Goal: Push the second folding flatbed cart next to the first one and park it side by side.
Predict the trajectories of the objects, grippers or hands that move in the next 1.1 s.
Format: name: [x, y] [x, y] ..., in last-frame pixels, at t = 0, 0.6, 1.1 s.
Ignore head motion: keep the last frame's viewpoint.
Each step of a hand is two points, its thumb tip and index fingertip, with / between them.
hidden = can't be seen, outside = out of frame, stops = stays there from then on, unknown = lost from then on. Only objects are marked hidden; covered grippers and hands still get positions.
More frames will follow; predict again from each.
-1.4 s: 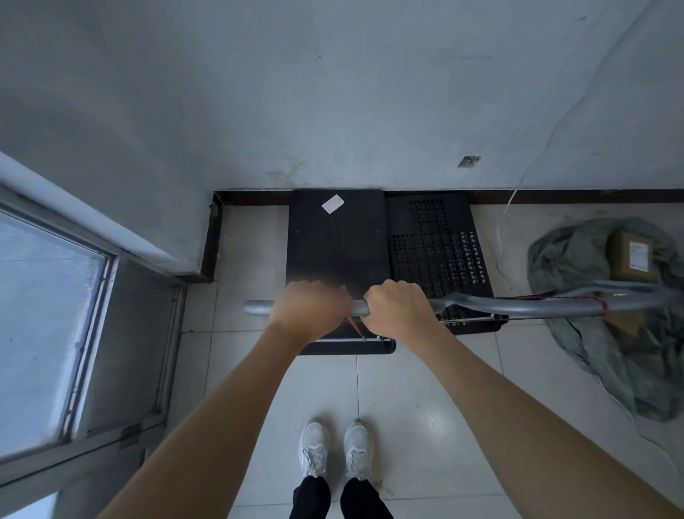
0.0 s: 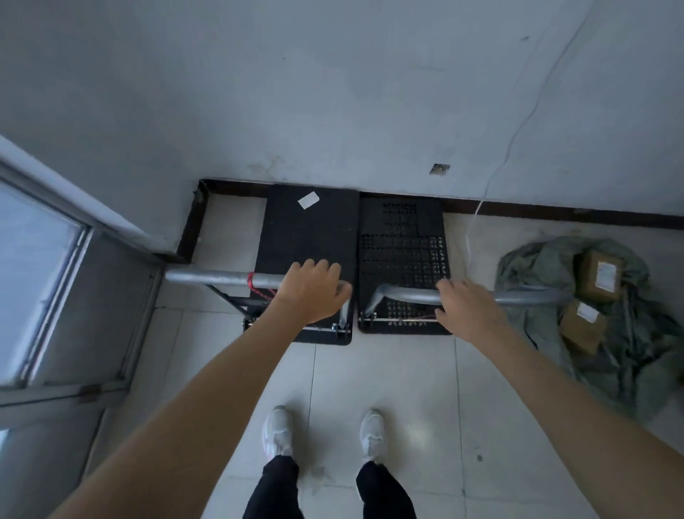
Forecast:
right hand: [436, 306]/[442, 294] [412, 303]/[422, 292] [413, 299]/[426, 294]

